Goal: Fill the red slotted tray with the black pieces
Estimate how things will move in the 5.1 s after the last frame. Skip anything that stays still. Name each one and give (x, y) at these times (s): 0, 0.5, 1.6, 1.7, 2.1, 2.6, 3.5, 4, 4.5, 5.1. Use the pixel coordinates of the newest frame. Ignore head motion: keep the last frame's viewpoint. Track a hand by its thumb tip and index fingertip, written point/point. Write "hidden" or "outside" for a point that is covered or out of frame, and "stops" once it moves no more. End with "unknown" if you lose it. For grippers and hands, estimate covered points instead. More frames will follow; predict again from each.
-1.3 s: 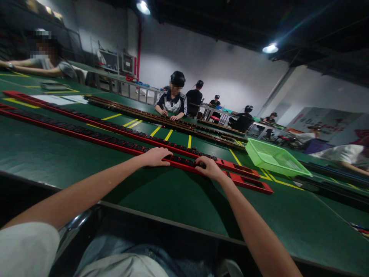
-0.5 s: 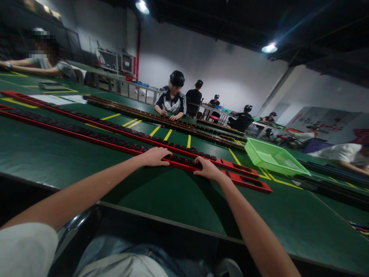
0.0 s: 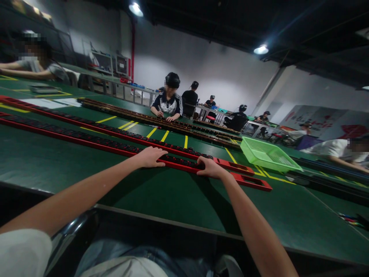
right hand: (198, 174)/(197, 166) (198, 161)/(198, 166) (196, 160)/(197, 166) (195, 162)/(196, 167) (192, 169)/(193, 166) (192, 173)/(193, 164) (192, 173)/(193, 163) (192, 173)/(193, 164) (192, 172)/(193, 164) (194, 167)/(193, 165)

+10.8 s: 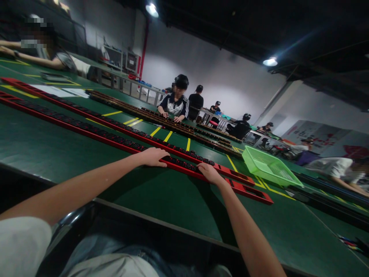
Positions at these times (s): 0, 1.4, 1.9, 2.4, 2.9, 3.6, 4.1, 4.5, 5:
right hand: (199, 167)/(196, 169) (196, 166)/(193, 165) (195, 169)/(192, 166) (194, 168)/(191, 167) (194, 168)/(191, 167) (194, 168)/(192, 167) (192, 175)/(191, 165) (199, 177)/(198, 166) (192, 175)/(191, 165)

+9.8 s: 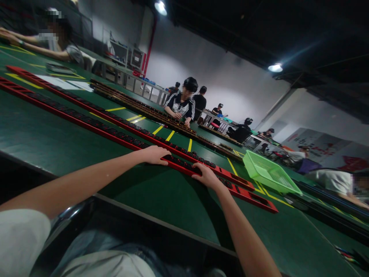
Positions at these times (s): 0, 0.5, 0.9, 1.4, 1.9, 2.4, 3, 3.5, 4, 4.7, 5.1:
right hand: (193, 176)/(191, 168) (193, 176)/(193, 168) (193, 176)/(195, 169) (193, 176)/(195, 170) (193, 176)/(195, 169) (193, 176)/(195, 169) (193, 176)/(191, 166) (191, 175)/(186, 164) (191, 175)/(188, 165) (191, 174)/(186, 161) (191, 174)/(186, 161)

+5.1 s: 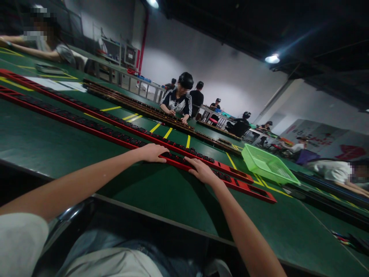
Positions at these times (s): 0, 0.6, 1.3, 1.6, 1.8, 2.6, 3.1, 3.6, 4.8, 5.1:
long red slotted tray: (136, 144) (137, 144) (141, 144) (143, 146) stops
right hand: (189, 170)/(184, 158) (190, 170)/(184, 157) (201, 174)/(197, 158) (193, 171)/(190, 159) (191, 171)/(188, 158) (191, 171)/(186, 161) (191, 170)/(187, 160) (189, 170)/(184, 159) (183, 168)/(181, 158) (184, 169)/(181, 157)

